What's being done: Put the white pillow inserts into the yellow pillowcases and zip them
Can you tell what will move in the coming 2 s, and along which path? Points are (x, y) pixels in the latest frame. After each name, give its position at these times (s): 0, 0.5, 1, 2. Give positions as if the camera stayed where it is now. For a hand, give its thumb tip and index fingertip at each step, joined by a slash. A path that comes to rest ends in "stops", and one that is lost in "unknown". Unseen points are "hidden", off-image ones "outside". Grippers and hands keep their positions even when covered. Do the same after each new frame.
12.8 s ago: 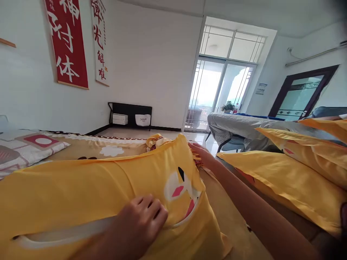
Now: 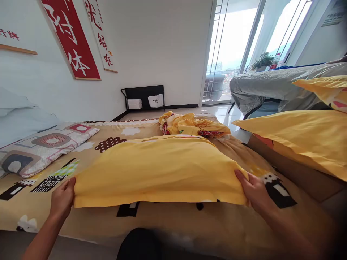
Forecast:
pillow in yellow pillowcase: (160, 172) (160, 181) (157, 182) (163, 179)
right hand: (231, 169)/(225, 171) (233, 186)/(237, 191) (240, 197)/(251, 201) (214, 145)/(211, 144)

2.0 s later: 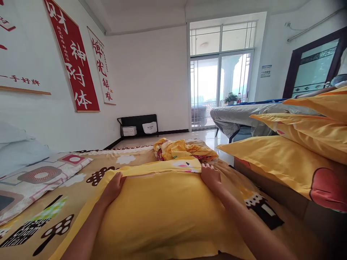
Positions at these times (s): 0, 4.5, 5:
pillow in yellow pillowcase: (161, 211) (157, 194) (160, 208)
left hand: (125, 177)/(122, 182) (93, 186)/(95, 193) unknown
right hand: (204, 170)/(202, 169) (213, 174)/(213, 184) (241, 219)/(243, 229)

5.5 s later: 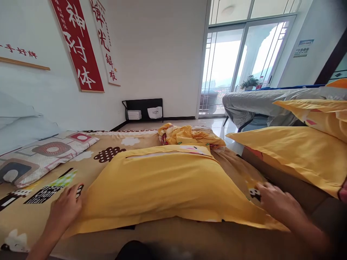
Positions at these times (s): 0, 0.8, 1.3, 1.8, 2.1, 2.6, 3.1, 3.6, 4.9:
pillow in yellow pillowcase: (164, 189) (163, 183) (165, 185) (168, 187) (166, 187) (165, 192) (179, 187) (172, 184) (170, 183)
left hand: (85, 191)/(86, 187) (141, 149)/(138, 154) (142, 151)/(138, 155) (129, 160)/(130, 158) (122, 164)/(122, 163) unknown

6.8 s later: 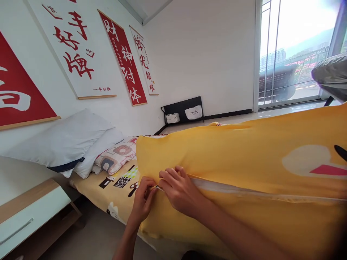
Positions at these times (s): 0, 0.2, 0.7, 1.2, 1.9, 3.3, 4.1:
pillow in yellow pillowcase: (241, 195) (242, 194) (241, 197) (237, 195) (243, 197) (236, 203) (240, 201)
left hand: (155, 188)/(156, 190) (153, 188)/(155, 189) (151, 188)/(155, 188) (155, 185)/(159, 185) (156, 184)/(161, 185) (167, 198)/(167, 182) (172, 192)/(170, 196)
right hand: (165, 183)/(164, 187) (158, 185)/(162, 188) (156, 185)/(158, 186) (164, 184)/(162, 183) (176, 180)/(172, 186) (185, 195)/(180, 202) (183, 194)/(182, 199)

